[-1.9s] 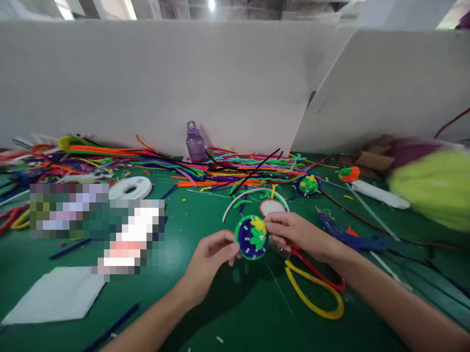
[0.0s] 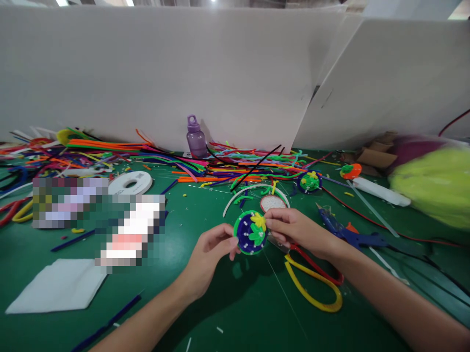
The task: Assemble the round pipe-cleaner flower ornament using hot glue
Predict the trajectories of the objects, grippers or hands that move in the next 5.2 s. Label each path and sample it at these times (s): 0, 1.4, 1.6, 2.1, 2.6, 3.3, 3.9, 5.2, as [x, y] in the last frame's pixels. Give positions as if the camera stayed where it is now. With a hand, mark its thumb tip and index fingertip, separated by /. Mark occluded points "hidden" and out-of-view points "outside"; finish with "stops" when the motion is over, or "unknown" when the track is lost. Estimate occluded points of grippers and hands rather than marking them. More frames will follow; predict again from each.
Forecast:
blue hot glue gun: [347, 232] [347, 232] [347, 232] [347, 232] [347, 232] [348, 233] [367, 227] [343, 268]
left hand: [239, 238]/[238, 246] [240, 237]/[236, 245] [237, 236]/[232, 246] [234, 227]/[230, 238] [234, 226]/[234, 233] [237, 230]/[236, 232] [241, 235]/[238, 239] [242, 233]/[237, 240]
right hand: [264, 222]/[273, 233] [264, 223]/[274, 233] [264, 225]/[274, 235] [263, 224]/[272, 234] [260, 219]/[267, 230] [371, 246]/[345, 224] [371, 248]/[338, 225] [365, 299]/[333, 283]

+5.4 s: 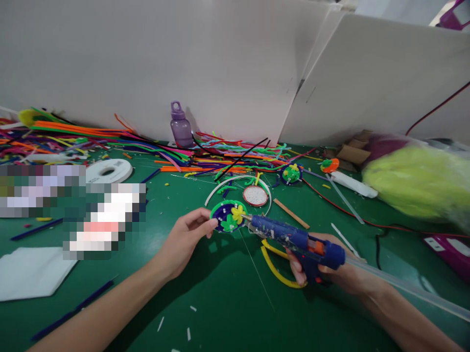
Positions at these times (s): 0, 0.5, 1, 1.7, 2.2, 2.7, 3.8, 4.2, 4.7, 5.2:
round blue pipe-cleaner ornament with green rim and flowers: [228, 216] [228, 216] [228, 215] [226, 214] [221, 208] [221, 207] [209, 213] [215, 221] stops
blue hot glue gun: [303, 245] [303, 246] [302, 245] [316, 212] [319, 212] [306, 208] stops
left hand: [218, 219]/[213, 226] [218, 220]/[213, 227] [218, 219]/[213, 226] [215, 216]/[212, 222] [209, 211]/[208, 216] [209, 211]/[207, 216] [198, 205]/[198, 210] [203, 209]/[205, 213] [207, 211]/[207, 215] [207, 210]/[212, 211]
right hand: [317, 271]/[295, 260] [316, 271]/[296, 261] [316, 269]/[295, 260] [317, 229]/[307, 213] [329, 220]/[319, 207] [317, 215]/[309, 196] [256, 190]/[254, 194] [246, 190]/[244, 194] [232, 211]/[235, 221] [232, 209]/[230, 212]

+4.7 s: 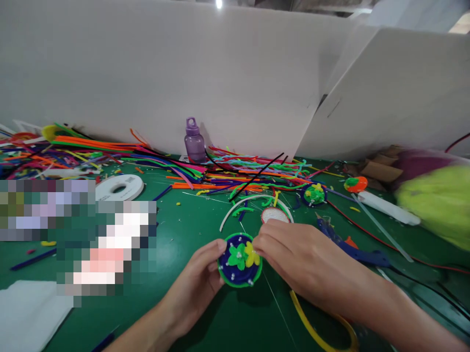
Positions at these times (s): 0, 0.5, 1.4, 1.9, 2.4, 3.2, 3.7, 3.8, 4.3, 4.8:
round blue pipe-cleaner ornament with green rim and flowers: [240, 260] [241, 259] [242, 257] [242, 255] [244, 255] [245, 256] [242, 253] [243, 253] [242, 249] [242, 248]
right hand: [265, 254]/[265, 263] [264, 251]/[260, 253] [265, 236]/[271, 247] [263, 246]/[263, 252] [266, 243]/[266, 247] [263, 246]/[258, 237] [261, 255]/[253, 258] [262, 255]/[255, 258] [269, 248]/[260, 248] [269, 240]/[263, 242]

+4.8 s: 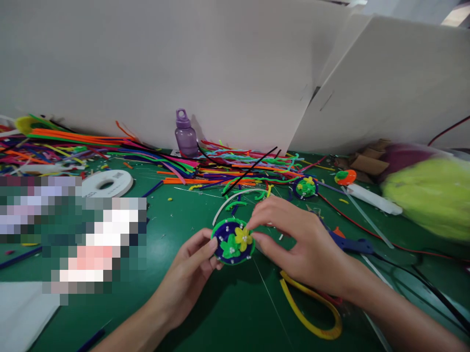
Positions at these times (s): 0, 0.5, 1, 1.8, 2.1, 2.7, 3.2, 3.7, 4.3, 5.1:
right hand: [258, 233]/[252, 235] [243, 243]/[230, 218] [241, 241]/[230, 226] [244, 236]/[231, 228] [244, 237]/[232, 228] [243, 237]/[232, 229] [243, 238]/[232, 229] [244, 242]/[231, 223] [246, 243]/[231, 226] [250, 235]/[234, 222]

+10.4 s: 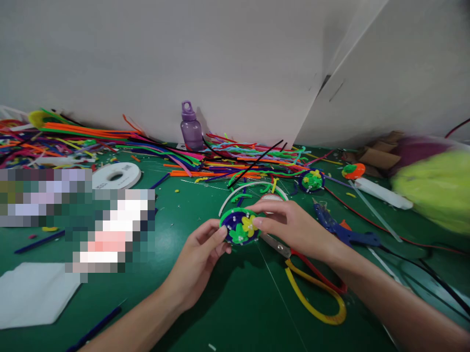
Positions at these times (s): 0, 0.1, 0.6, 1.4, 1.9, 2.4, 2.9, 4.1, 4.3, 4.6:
round blue pipe-cleaner ornament with green rim and flowers: [239, 226] [239, 226] [239, 226] [240, 227] [239, 226] [241, 224] [244, 232] [248, 236] [246, 233] [244, 237]
left hand: [228, 228]/[229, 229] [228, 227]/[229, 229] [228, 228]/[230, 231] [228, 229]/[229, 232] [226, 226]/[229, 230] [226, 226]/[234, 232] [228, 228]/[233, 241] [229, 231]/[231, 244] [229, 235]/[232, 242] [225, 241]/[234, 238]
right hand: [252, 220]/[241, 214] [251, 224]/[242, 213] [251, 224]/[242, 214] [249, 224]/[241, 217] [252, 214]/[246, 218] [256, 217]/[258, 224] [255, 221]/[258, 226] [257, 217]/[259, 227] [256, 219]/[254, 224] [255, 233]/[254, 234]

